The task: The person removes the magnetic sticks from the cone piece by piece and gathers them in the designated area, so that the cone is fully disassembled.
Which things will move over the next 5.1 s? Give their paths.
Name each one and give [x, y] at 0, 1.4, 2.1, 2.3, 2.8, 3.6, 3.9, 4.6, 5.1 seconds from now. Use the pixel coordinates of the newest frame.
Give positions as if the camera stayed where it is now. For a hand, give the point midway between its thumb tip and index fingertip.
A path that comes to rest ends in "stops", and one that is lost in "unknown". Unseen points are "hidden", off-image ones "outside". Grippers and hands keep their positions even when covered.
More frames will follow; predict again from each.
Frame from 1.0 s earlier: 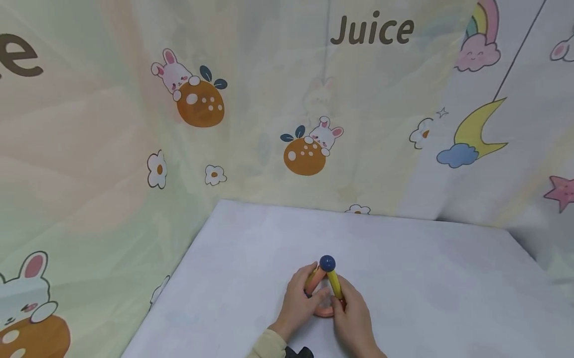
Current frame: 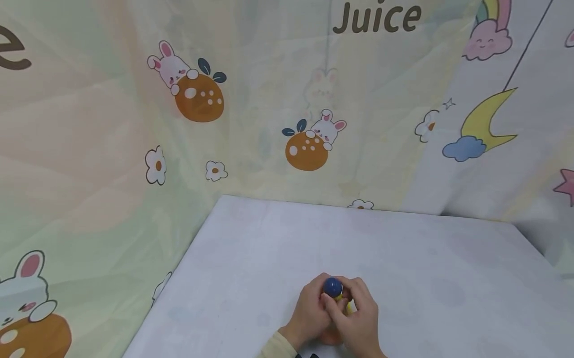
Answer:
blue magnetic ball: [333, 287] [350, 249] stops
blue magnetic ball: hidden [306, 316] [305, 313] [306, 313] [307, 313] [291, 298] [286, 293] [283, 291] [278, 291]
red magnetic ball: hidden [340, 304] [336, 301] [337, 300] [339, 296] [330, 294] [327, 292] [321, 287] [315, 284]
straight yellow magnetic stick: hidden [327, 287] [324, 284] [325, 283] [346, 271] [354, 289] [350, 292] [345, 288] [370, 267]
straight yellow magnetic stick: hidden [297, 271] [296, 270] [295, 270] [289, 268] [283, 260] [282, 253] [278, 251] [273, 252]
straight pink magnetic stick: hidden [305, 278] [304, 278] [305, 279] [310, 285] [300, 273] [297, 269] [294, 267] [291, 268]
curved pink magnetic stick: [331, 340] [325, 320] [324, 318] [322, 319] [328, 315] hidden hidden hidden hidden
curved yellow magnetic stick: hidden hidden hidden hidden [302, 296] [290, 281] [286, 275] [283, 273] [277, 273]
curved yellow magnetic stick: hidden [332, 285] [329, 281] [329, 280] [327, 278] [327, 280] [315, 267] [312, 266] [307, 266]
left hand: [345, 295] [318, 274] [313, 269] [311, 268] [300, 263] [325, 277] [334, 291] [326, 286] [323, 285]
right hand: [332, 288] [354, 251] [333, 271] [321, 281] [352, 263] [363, 287] [359, 293] [361, 289] [385, 273]

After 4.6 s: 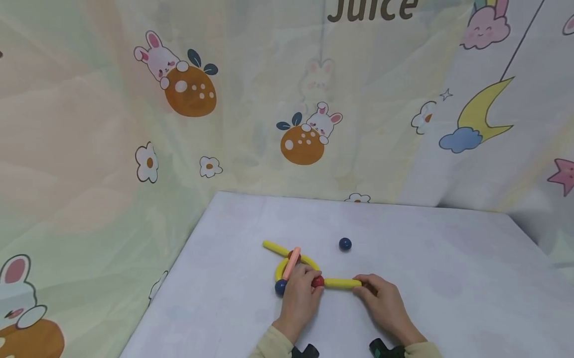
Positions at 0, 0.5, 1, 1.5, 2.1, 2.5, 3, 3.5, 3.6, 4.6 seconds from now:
blue magnetic ball: [281, 287] [275, 287] [275, 287] [275, 287] [275, 287] [280, 287] [295, 286] [311, 285] [316, 290] [310, 281]
red magnetic ball: [318, 282] [313, 280] [312, 281] [313, 282] [313, 282] [316, 284] [320, 289] [338, 268] [339, 270] [321, 253]
red magnetic ball: [291, 257] [288, 256] [288, 256] [288, 256] [288, 256] [296, 258] [299, 258] [307, 256] [307, 258] [290, 255]
straight yellow magnetic stick: [343, 283] [367, 262] [393, 245] [387, 243] stops
straight yellow magnetic stick: [275, 248] [270, 248] [270, 248] [270, 248] [270, 248] [280, 247] [284, 247] [285, 255] [286, 258] [269, 265]
straight pink magnetic stick: [291, 264] [288, 264] [288, 264] [288, 264] [288, 264] [296, 265] [300, 266] [327, 279] [332, 285] [336, 283]
curved pink magnetic stick: hidden hidden hidden hidden hidden hidden [308, 298] hidden hidden [325, 268]
curved yellow magnetic stick: [280, 270] [275, 269] [275, 269] [275, 269] [275, 269] [282, 269] [292, 266] [302, 263] [301, 266] [289, 264]
curved yellow magnetic stick: [309, 262] [305, 262] [305, 262] [305, 262] [305, 262] [312, 265] [317, 269] [326, 258] [326, 259] [305, 247]
left hand: [324, 282] [321, 281] [321, 282] [322, 281] [322, 281] [326, 279] [302, 268] [329, 281] [335, 288] [319, 283]
right hand: [359, 284] [383, 267] [409, 249] [403, 247] [406, 245] [381, 258] [332, 289] [334, 280] [336, 280] [350, 283]

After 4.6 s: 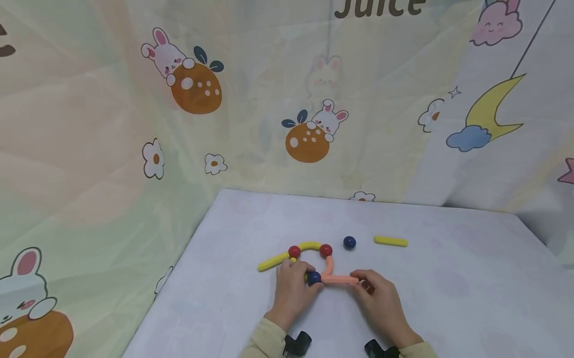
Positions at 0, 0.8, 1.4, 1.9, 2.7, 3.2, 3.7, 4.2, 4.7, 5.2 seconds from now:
blue magnetic ball: [314, 278] [309, 275] [308, 275] [308, 275] [308, 275] [324, 270] [333, 262] [327, 253] [316, 248] [314, 247]
red magnetic ball: [326, 251] [316, 246] [315, 247] [315, 246] [315, 247] [320, 242] [318, 238] [296, 243] [284, 246] [285, 254]
red magnetic ball: [294, 252] [285, 252] [286, 252] [286, 253] [286, 253] [295, 252] [302, 259] [305, 272] [300, 271] [309, 276]
straight yellow magnetic stick: [274, 262] [267, 266] [266, 266] [267, 266] [267, 266] [282, 269] [298, 272] [313, 302] [320, 291] [334, 282]
straight pink magnetic stick: [340, 280] [373, 262] [393, 256] [392, 252] stops
curved pink magnetic stick: [329, 266] [321, 262] [321, 262] [321, 262] [321, 262] [330, 255] [331, 247] [312, 243] [301, 242] [298, 245]
curved yellow magnetic stick: [293, 261] hidden hidden hidden hidden [309, 273] [317, 271] [320, 272] [317, 264] [321, 262]
curved yellow magnetic stick: [309, 245] [300, 243] [299, 244] [299, 244] [299, 244] [305, 242] [304, 244] [292, 252] [282, 256] hidden
left hand: [322, 280] [317, 277] [317, 276] [317, 277] [318, 274] [307, 262] [302, 266] [312, 272] [308, 271] [317, 274]
right hand: [354, 280] [389, 265] [411, 256] [410, 256] [415, 255] [356, 278] [331, 272] [326, 273] [326, 301] [346, 288]

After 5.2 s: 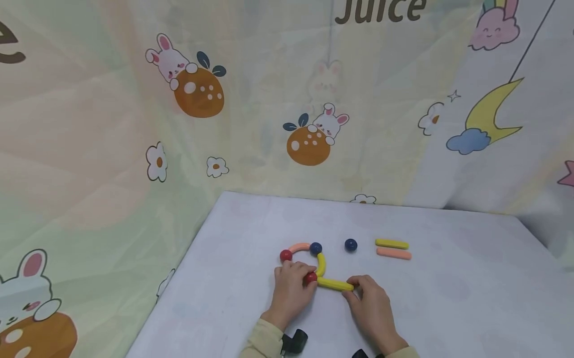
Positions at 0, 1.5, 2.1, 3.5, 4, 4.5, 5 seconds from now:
blue magnetic ball: [316, 249] [302, 243] [302, 243] [327, 256] [328, 260] [317, 265] hidden
red magnetic ball: [286, 256] [274, 256] [275, 256] [298, 265] [297, 260] [286, 262] [264, 271]
red magnetic ball: [310, 278] [302, 272] [302, 271] [327, 288] [353, 285] [349, 285] [333, 291]
straight yellow magnetic stick: [335, 284] [393, 267] [397, 266] stops
curved pink magnetic stick: [300, 247] [286, 244] [287, 243] [311, 255] [312, 253] [302, 258] [275, 266]
curved yellow magnetic stick: [322, 265] [310, 258] [310, 258] [335, 268] [344, 267] [334, 269] [317, 277]
curved yellow magnetic stick: hidden hidden hidden [310, 285] [289, 267] [261, 270] [245, 273]
left hand: [319, 276] [308, 271] [309, 271] [322, 280] [293, 271] [296, 263] [312, 275]
right hand: [348, 290] [406, 273] [412, 268] [326, 291] [348, 285] [345, 284] [330, 293]

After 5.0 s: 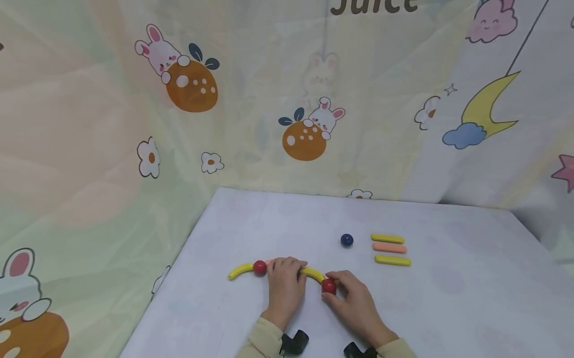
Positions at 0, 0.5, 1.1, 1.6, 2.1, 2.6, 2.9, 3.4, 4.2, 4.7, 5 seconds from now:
blue magnetic ball: hidden hidden hidden hidden hidden hidden [303, 274] [303, 273] [309, 276] [327, 285] [333, 292]
red magnetic ball: [260, 267] [255, 268] [254, 269] [253, 269] [254, 269] [259, 269] [266, 272] [267, 273] [274, 273] [286, 279] [294, 282]
red magnetic ball: [329, 286] [333, 279] [323, 242] [324, 238] [324, 239] [323, 243] stops
curved pink magnetic stick: [271, 263] [265, 263] [263, 263] [263, 264] [264, 264] [268, 265] hidden hidden hidden [311, 276] [315, 281]
curved yellow magnetic stick: [313, 272] [305, 272] [297, 275] [298, 274] [300, 275] [306, 274] [318, 272] [337, 271] [356, 284] [351, 285] [351, 285]
curved yellow magnetic stick: [240, 270] [235, 270] [233, 271] [234, 271] [234, 271] [238, 271] [247, 275] [248, 278] [254, 277] [263, 285] [266, 291]
left hand: [308, 270] [303, 271] [303, 272] [303, 272] [304, 272] [309, 273] [314, 273] [310, 271] [316, 274] [310, 271] [309, 282]
right hand: [326, 289] [333, 280] [325, 243] [326, 238] [329, 238] [319, 281] [330, 278] [350, 276] [372, 285] [358, 290] [348, 293]

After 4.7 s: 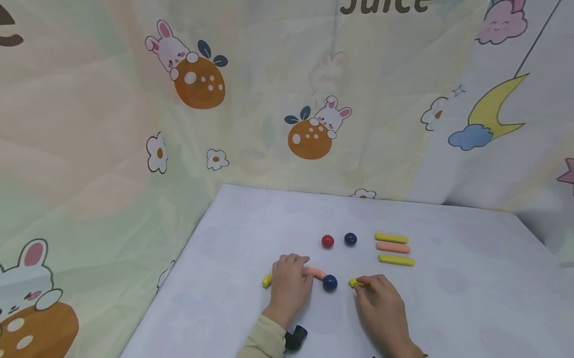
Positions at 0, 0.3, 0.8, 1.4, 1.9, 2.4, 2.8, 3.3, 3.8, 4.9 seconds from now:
blue magnetic ball: [330, 282] [336, 289] [345, 297] [350, 267] [337, 251] stops
red magnetic ball: [290, 275] [298, 278] [310, 285] [296, 283] [296, 283] [295, 283] [295, 283] [302, 285] [308, 281] [304, 278]
curved pink magnetic stick: [315, 272] [318, 278] [326, 285] [312, 281] [311, 281] [311, 281] [311, 281] [319, 282] [333, 281] [364, 294]
curved yellow magnetic stick: [267, 280] [270, 287] [274, 293] hidden hidden hidden hidden hidden [299, 280] [294, 276]
left hand: [314, 268] [312, 279] [320, 286] [307, 284] [307, 284] [306, 284] [307, 283] [316, 284] [313, 285] [310, 280]
right hand: [361, 287] [351, 291] [343, 296] [351, 268] [341, 251] [338, 253] [342, 257] [330, 288] [345, 287] [377, 299]

